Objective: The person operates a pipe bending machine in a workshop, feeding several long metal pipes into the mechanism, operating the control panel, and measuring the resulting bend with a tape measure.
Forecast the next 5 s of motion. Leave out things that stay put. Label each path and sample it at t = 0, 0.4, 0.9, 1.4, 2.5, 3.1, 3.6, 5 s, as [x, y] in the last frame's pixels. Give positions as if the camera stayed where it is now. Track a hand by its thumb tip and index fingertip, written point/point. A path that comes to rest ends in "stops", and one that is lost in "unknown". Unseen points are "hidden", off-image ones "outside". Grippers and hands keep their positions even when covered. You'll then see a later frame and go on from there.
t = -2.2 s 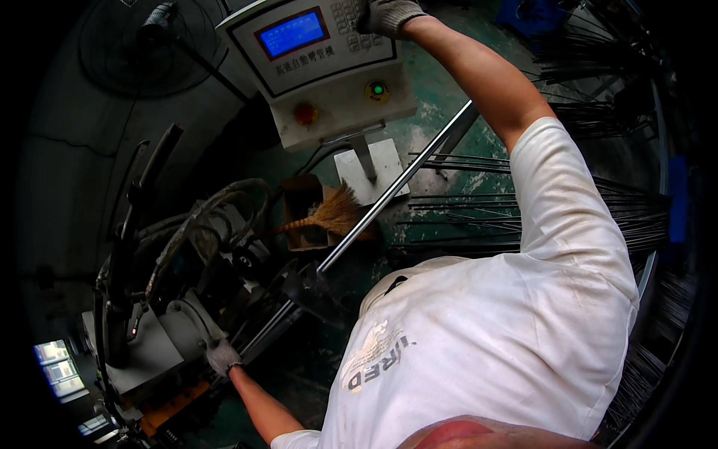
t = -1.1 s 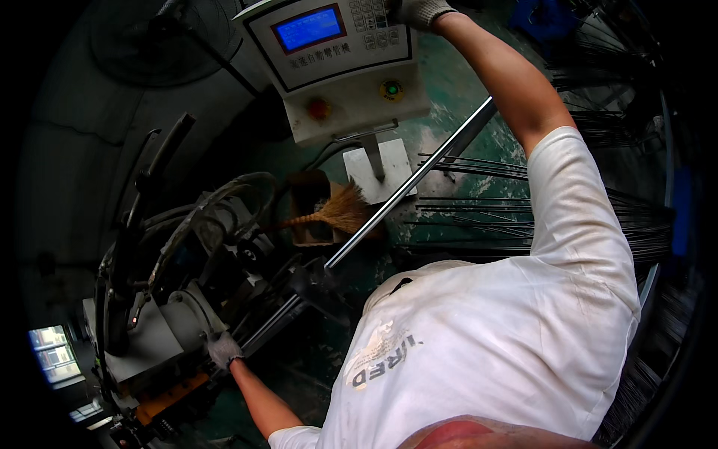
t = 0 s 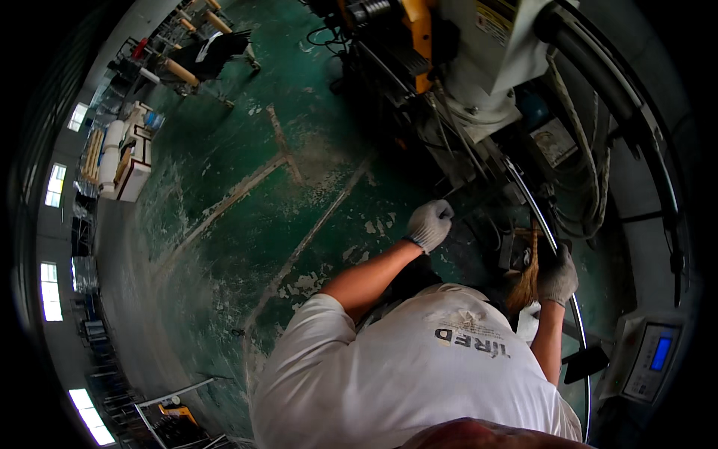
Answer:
left hand: [447, 215]/[448, 213] [357, 229]/[360, 230] [325, 153]/[328, 156] [278, 143]/[281, 143] [193, 118]/[194, 118] [194, 93]/[196, 93] [197, 90]/[199, 90] [201, 66]/[203, 66]
right hand: [547, 250]/[556, 248] [552, 246]/[560, 254] [516, 222]/[529, 230] [363, 135]/[374, 136] [218, 72]/[226, 65] [222, 66]/[224, 66] [222, 67]/[223, 68] [215, 57]/[222, 54]

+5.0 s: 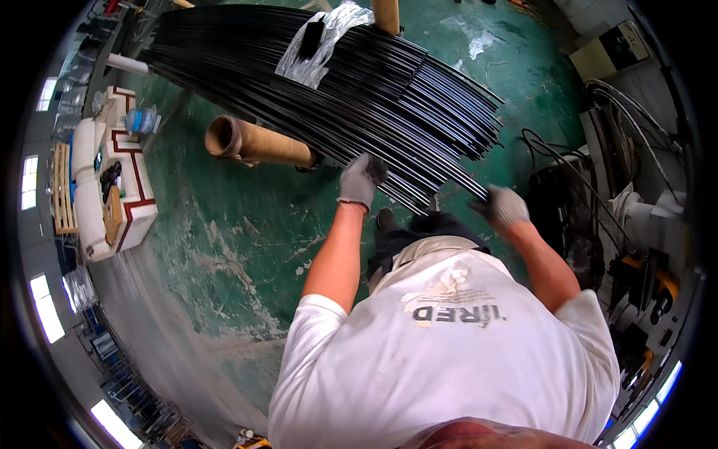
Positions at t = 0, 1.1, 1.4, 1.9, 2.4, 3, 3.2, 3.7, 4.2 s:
bundle of long black metal pipes: [365, 121] [527, 265] [553, 278] [604, 313] [637, 298] [639, 308] [637, 310] [633, 309] [632, 316]
left hand: [363, 155]/[371, 157] [562, 239]/[559, 242] [627, 266]/[624, 267] [654, 244]/[652, 245] [660, 197]/[658, 204] [652, 174]/[651, 177] [647, 183]/[647, 187] [646, 192]/[644, 194] [647, 185]/[647, 190]
right hand: [470, 205]/[485, 199] [535, 318]/[540, 318] [545, 350]/[547, 351] [572, 351]/[574, 347] [619, 353]/[616, 348] [633, 345]/[629, 342] [631, 346]/[628, 344] [633, 337]/[629, 334] [633, 335]/[630, 333]

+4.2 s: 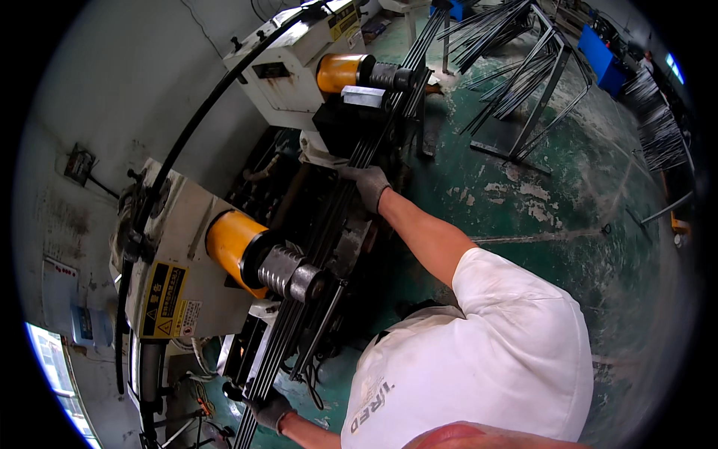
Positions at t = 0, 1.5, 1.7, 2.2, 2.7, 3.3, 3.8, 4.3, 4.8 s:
bundle of long black metal pipes: [333, 219] [328, 230] [323, 234] [313, 281] [313, 276] [291, 333] [342, 195] stops
left hand: [242, 398]/[242, 386] [253, 389]/[250, 380] [254, 389]/[252, 381] [267, 430]/[266, 414] outside outside outside [332, 397]/[340, 388] [332, 356]/[336, 357]
right hand: [343, 171]/[344, 175] [356, 155]/[351, 155] [354, 156]/[350, 155] [366, 141]/[358, 146] [383, 218]/[379, 201] [454, 318]/[456, 309] [435, 292]/[437, 301] [440, 258]/[446, 265] [457, 242]/[466, 248]

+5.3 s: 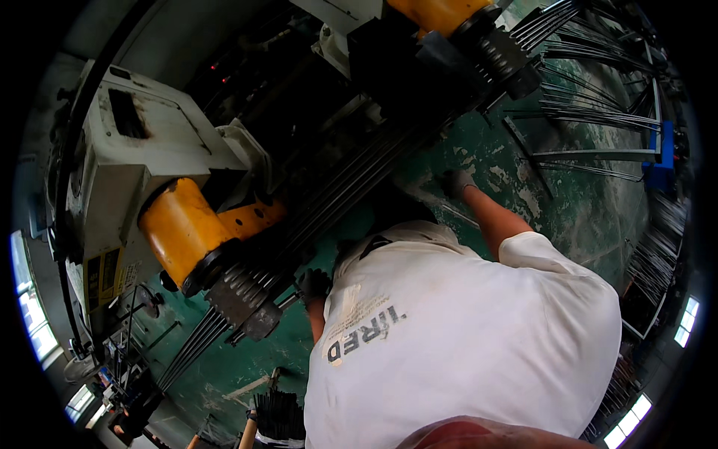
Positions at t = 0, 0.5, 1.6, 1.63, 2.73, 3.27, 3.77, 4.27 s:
bundle of long black metal pipes: [359, 174] [359, 174] [359, 174] [359, 174] [449, 238] [455, 271] [461, 268] [466, 260]
left hand: [320, 270]/[320, 268] [324, 265]/[323, 264] [177, 349]/[176, 350] [171, 356]/[169, 358] unknown
right hand: [436, 176]/[444, 184] [451, 212]/[456, 215] [568, 37]/[566, 44] [567, 31]/[565, 37] unknown

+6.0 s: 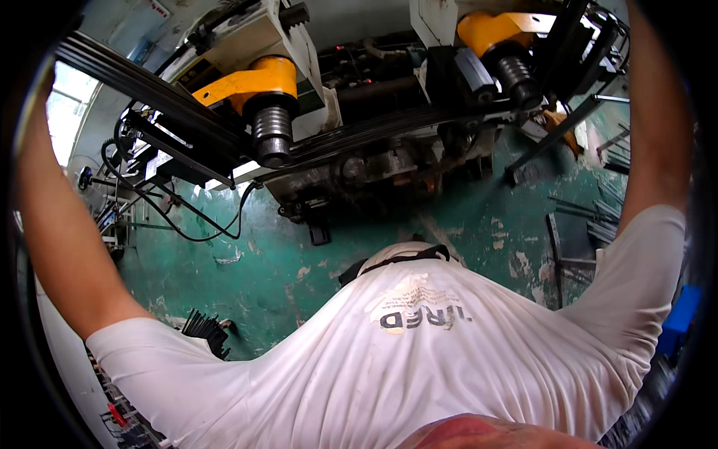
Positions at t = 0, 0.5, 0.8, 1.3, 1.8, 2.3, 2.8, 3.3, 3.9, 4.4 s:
bundle of long black metal pipes: hidden [376, 281] [389, 301] [392, 326] [358, 337] [358, 346] [357, 353] [357, 359] stops

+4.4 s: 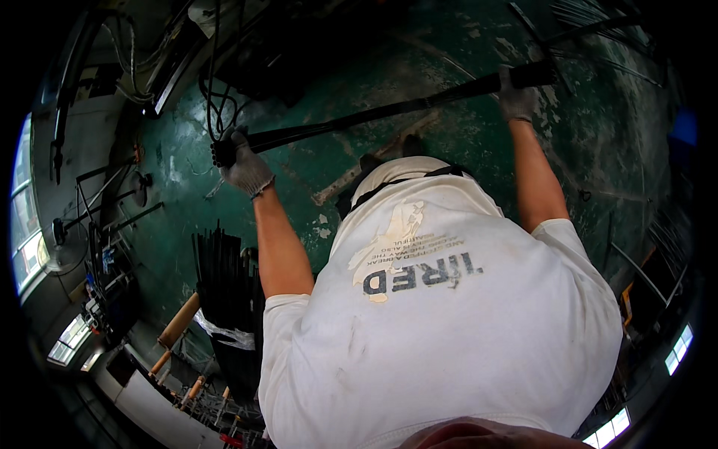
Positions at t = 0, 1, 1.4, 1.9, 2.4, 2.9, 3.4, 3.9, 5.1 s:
bundle of long black metal pipes: [381, 112] [381, 115] [369, 113] [379, 107] [367, 105] [358, 109] [362, 110] [368, 118] [400, 117]
single bent black metal pipe: hidden hidden hidden hidden hidden hidden hidden [392, 115] [500, 173]
left hand: [237, 133]/[234, 129] [243, 135]/[241, 133] [248, 131]/[246, 127] [240, 120]/[238, 116] [238, 117]/[236, 114] [245, 113]/[241, 109] [255, 127]/[239, 107] [253, 123]/[242, 105] [227, 96]/[225, 98]
right hand: [500, 68]/[506, 76] [501, 69]/[512, 78] [504, 66]/[518, 73] [497, 61]/[504, 66] [494, 58]/[503, 66] [498, 55]/[512, 60] [491, 58]/[507, 61] [525, 72]/[528, 71] [596, 277]/[584, 271]

